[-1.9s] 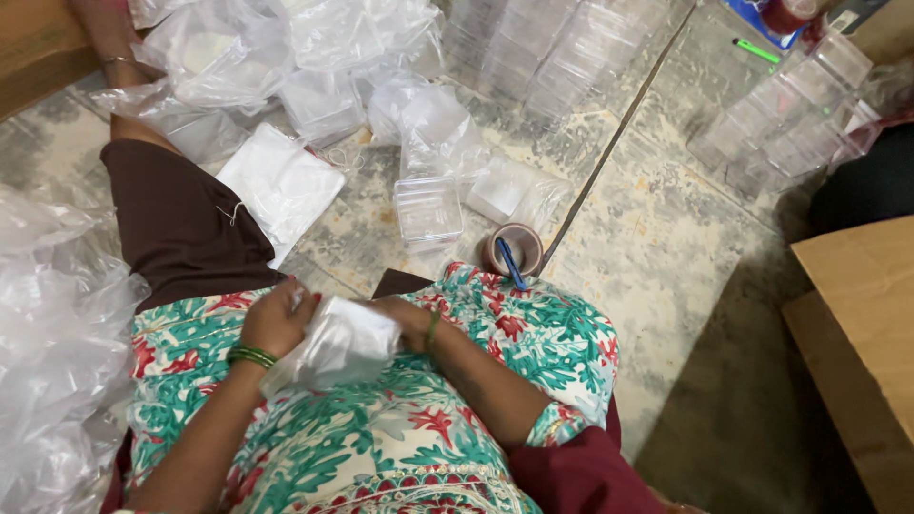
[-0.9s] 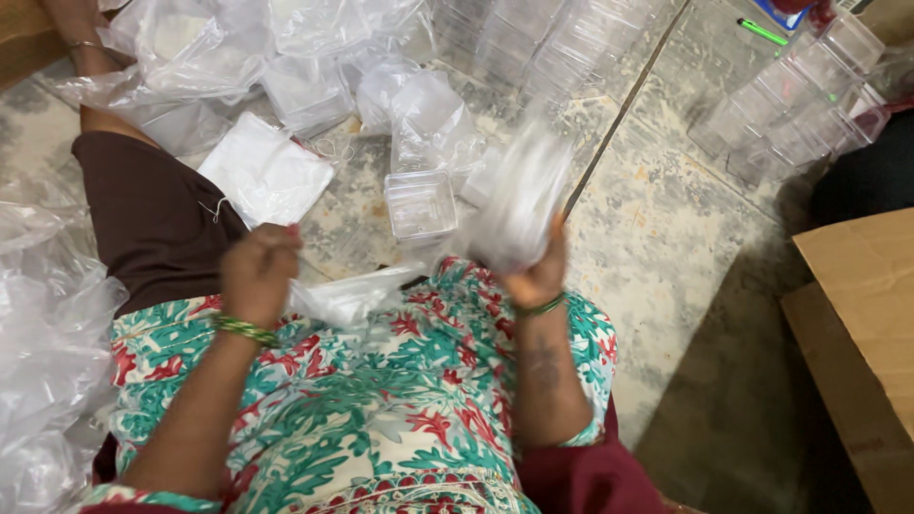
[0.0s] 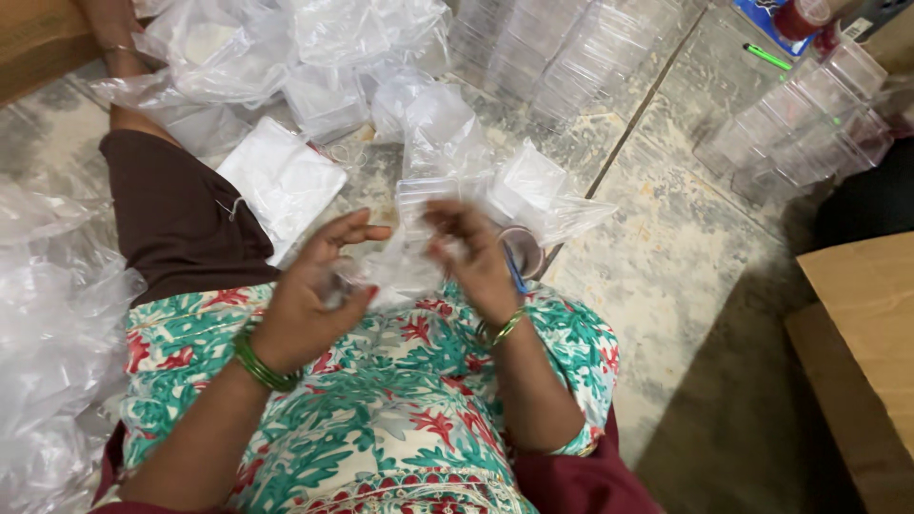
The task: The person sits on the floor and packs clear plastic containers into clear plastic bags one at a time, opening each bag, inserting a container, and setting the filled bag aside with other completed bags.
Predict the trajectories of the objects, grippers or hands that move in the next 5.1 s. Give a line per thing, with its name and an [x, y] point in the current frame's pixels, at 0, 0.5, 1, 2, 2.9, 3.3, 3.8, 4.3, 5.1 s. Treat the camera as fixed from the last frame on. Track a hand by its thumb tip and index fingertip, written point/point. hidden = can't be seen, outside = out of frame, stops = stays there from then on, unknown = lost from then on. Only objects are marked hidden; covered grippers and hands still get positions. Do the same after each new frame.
clear plastic bag: [388, 274] [366, 285] [370, 301] [375, 340] [438, 238] [363, 295] [352, 315] [375, 349] [377, 288]
clear plastic container: hidden hidden hidden hidden hidden hidden hidden [389, 340] [387, 294]
left hand: [372, 294]/[365, 217] [362, 280]/[356, 228] [349, 265]/[353, 245] [347, 257]/[356, 277] [402, 183]/[385, 189] [313, 244]/[323, 242] [311, 288]/[309, 297] [320, 269]/[325, 278] [419, 280]/[411, 274]
right hand: [431, 247]/[431, 208] [394, 280]/[385, 259] [386, 281]/[380, 264] [394, 273]/[393, 284] [454, 190]/[451, 178] [386, 244]/[385, 238] [367, 279]/[358, 281] [380, 318]/[352, 318] [423, 308]/[360, 299]

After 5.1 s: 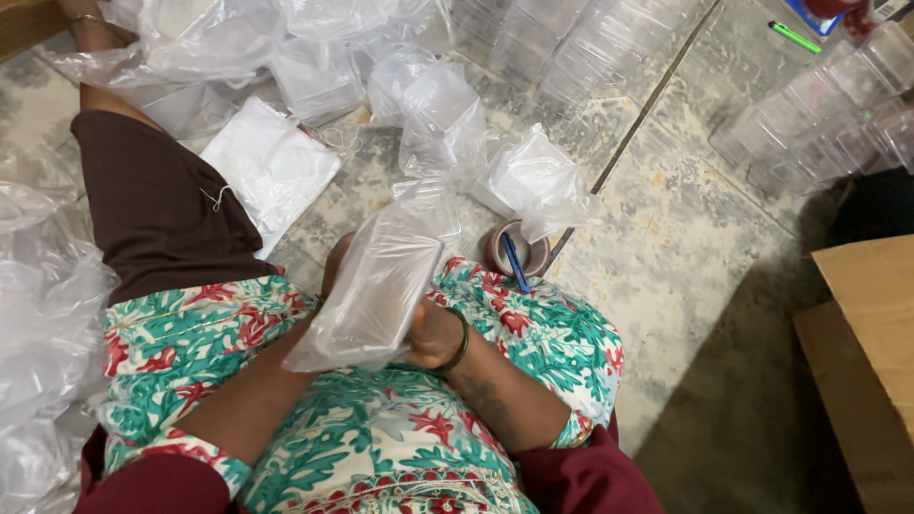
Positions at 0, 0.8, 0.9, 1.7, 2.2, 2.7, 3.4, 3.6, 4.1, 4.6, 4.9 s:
clear plastic bag: [371, 286] [544, 173] [539, 175] [526, 170] stops
clear plastic container: [383, 290] [537, 160] [537, 160] [517, 155] stops
left hand: [416, 274]/[408, 268] [269, 189]/[260, 175] [271, 189]/[266, 174] [270, 184]/[249, 158] [248, 192]/[252, 189] [265, 193]/[259, 197] [259, 197]/[251, 195] [254, 194]/[252, 197] [253, 193]/[251, 197] [254, 193]/[252, 196] [212, 187]/[209, 190]
right hand: [419, 306]/[354, 294] [584, 165]/[575, 172] [583, 165]/[562, 173] [570, 158]/[582, 169] [575, 160]/[594, 167] [574, 162]/[588, 167] [576, 164]/[598, 169] [578, 165]/[601, 169] [578, 167]/[602, 170] [581, 167]/[605, 169] [592, 165]/[616, 166]

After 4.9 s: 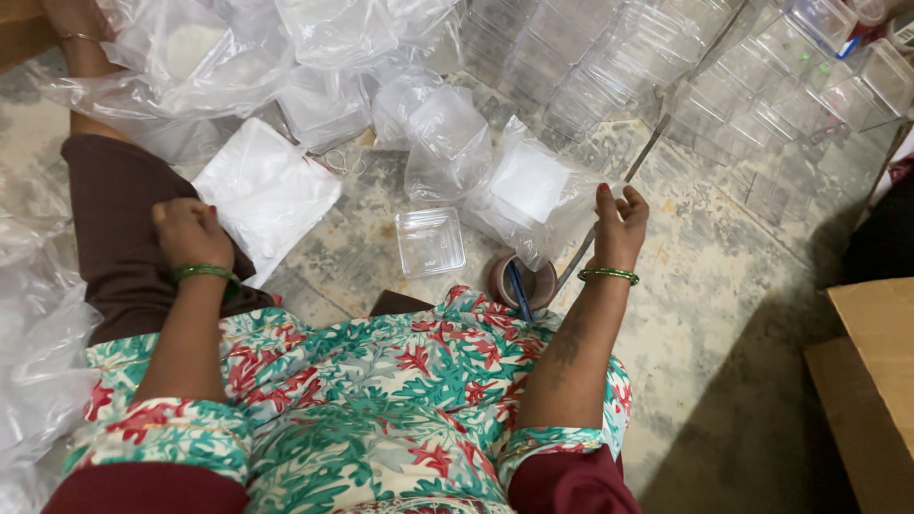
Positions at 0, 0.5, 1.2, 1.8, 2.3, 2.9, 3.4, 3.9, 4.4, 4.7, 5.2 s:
clear plastic bag: hidden hidden [264, 198] [131, 116] [405, 300] [386, 304] [346, 266] [388, 274] [385, 280] [386, 305] [378, 307]
left hand: [208, 204]/[204, 208] [232, 236]/[232, 239] [226, 213]/[201, 202] [83, 168]/[60, 168] [350, 272]/[370, 254] [387, 294]/[395, 279] [325, 208]/[326, 193] [370, 247]/[367, 246] [374, 258]/[375, 242] [366, 255]/[370, 257] [362, 252]/[367, 260]
right hand: [602, 190]/[626, 189] [600, 186]/[626, 181] [600, 187]/[619, 183] [596, 182]/[620, 177] [447, 270]/[449, 216] [393, 287]/[391, 276] [367, 299]/[381, 266] [419, 250]/[418, 243] [414, 264]/[413, 260] [404, 256]/[405, 274] [407, 249]/[410, 268]

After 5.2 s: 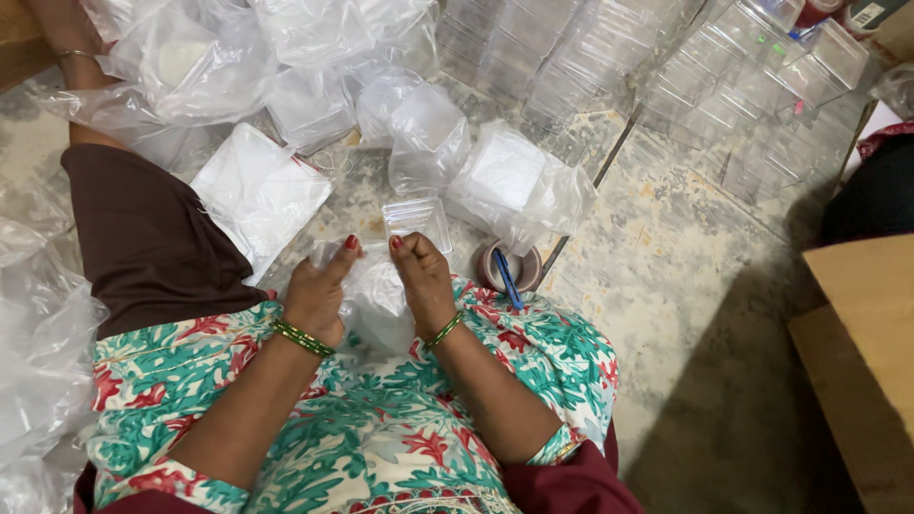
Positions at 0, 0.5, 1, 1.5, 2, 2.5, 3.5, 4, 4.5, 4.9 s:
clear plastic container: [416, 224] [416, 224] [416, 224] [416, 224] [421, 239] [402, 329] [397, 198] [429, 114] stops
clear plastic bag: [371, 297] [366, 314] [397, 267] [424, 239] [412, 263] [388, 310] [404, 204] [429, 127] stops
clear plastic bag: hidden hidden hidden hidden hidden hidden [295, 281] [318, 271] [355, 299] [350, 300]
left hand: [353, 245]/[358, 254] [337, 241]/[343, 267] [388, 205]/[362, 210] [382, 203]/[384, 193] [374, 234]/[374, 230] [371, 225]/[370, 231] [380, 314]/[366, 253] [382, 317]/[367, 254] [342, 246]/[351, 230] [335, 243]/[357, 243]
right hand: [396, 240]/[400, 259] [393, 283]/[395, 293] [423, 218]/[430, 200] [441, 212]/[438, 201] [447, 215]/[439, 213] [403, 303]/[372, 285] [415, 212]/[417, 225] [444, 111]/[429, 130] [399, 259]/[395, 236] [378, 298]/[386, 266]

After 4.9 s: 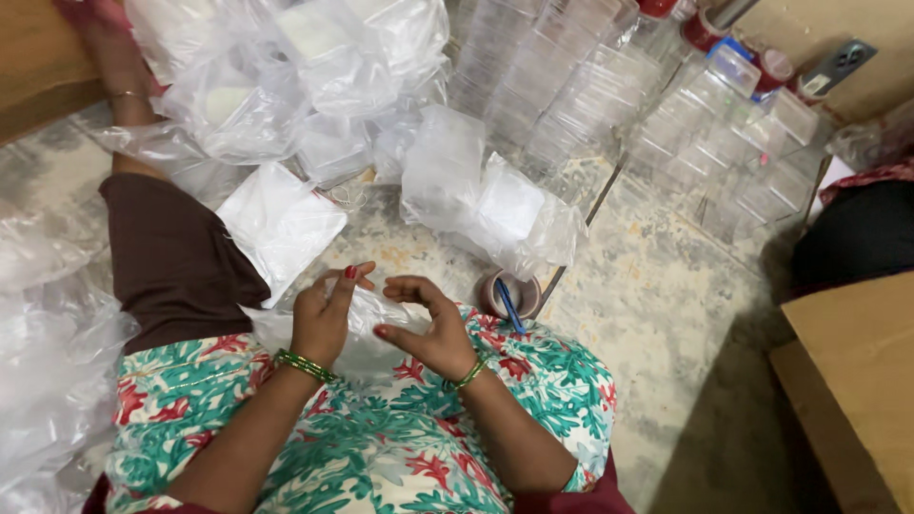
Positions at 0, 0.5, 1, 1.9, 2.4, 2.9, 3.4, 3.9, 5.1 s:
clear plastic bag: [360, 326] [400, 318] [356, 366] [411, 289] [379, 290] [322, 357] [452, 172] [455, 146] [455, 146]
clear plastic container: hidden hidden hidden hidden [385, 291] [336, 358] [462, 158] [457, 137] [457, 137]
clear plastic bag: hidden hidden hidden [370, 337] [365, 356] [360, 344] [353, 330] [361, 334] [374, 368]
left hand: [350, 271]/[368, 272] [375, 286]/[378, 292] [339, 304]/[349, 331] [347, 272]/[359, 275] [339, 304]/[347, 284] [357, 303]/[363, 297] [315, 262]/[349, 279] [338, 270]/[354, 284] [364, 320]/[359, 329]
right hand: [388, 324]/[396, 294] [418, 280]/[423, 290] [389, 348]/[383, 364] [429, 247]/[410, 238] [399, 285]/[406, 278] [359, 370]/[329, 346] [489, 183]/[502, 174] [482, 166]/[502, 177] [569, 121]/[626, 132]

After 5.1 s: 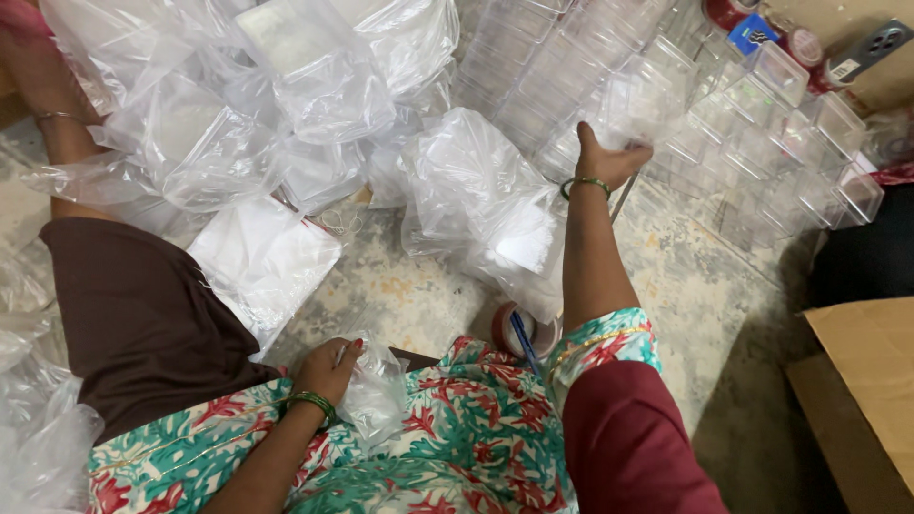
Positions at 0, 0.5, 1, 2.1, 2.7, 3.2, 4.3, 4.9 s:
clear plastic bag: [374, 393] [365, 375] [333, 361] [360, 370] [365, 383] [344, 410] [367, 315] [375, 300]
clear plastic container: [631, 107] [643, 162] [404, 302] [381, 327] [381, 327] [381, 327] [381, 327] [397, 316]
left hand: [362, 342]/[355, 348] [346, 315]/[350, 320] [300, 290]/[320, 283] [339, 336]/[334, 314] [335, 334]/[335, 338] [304, 326]/[318, 351] [334, 280]/[321, 287] [335, 288]/[339, 285]
right hand: [584, 118]/[646, 131] [579, 198]/[650, 169] [392, 339]/[424, 272] [394, 350]/[388, 333] [376, 342]/[378, 349] [357, 377]/[354, 393] [394, 283]/[384, 274] [402, 299]/[393, 280]

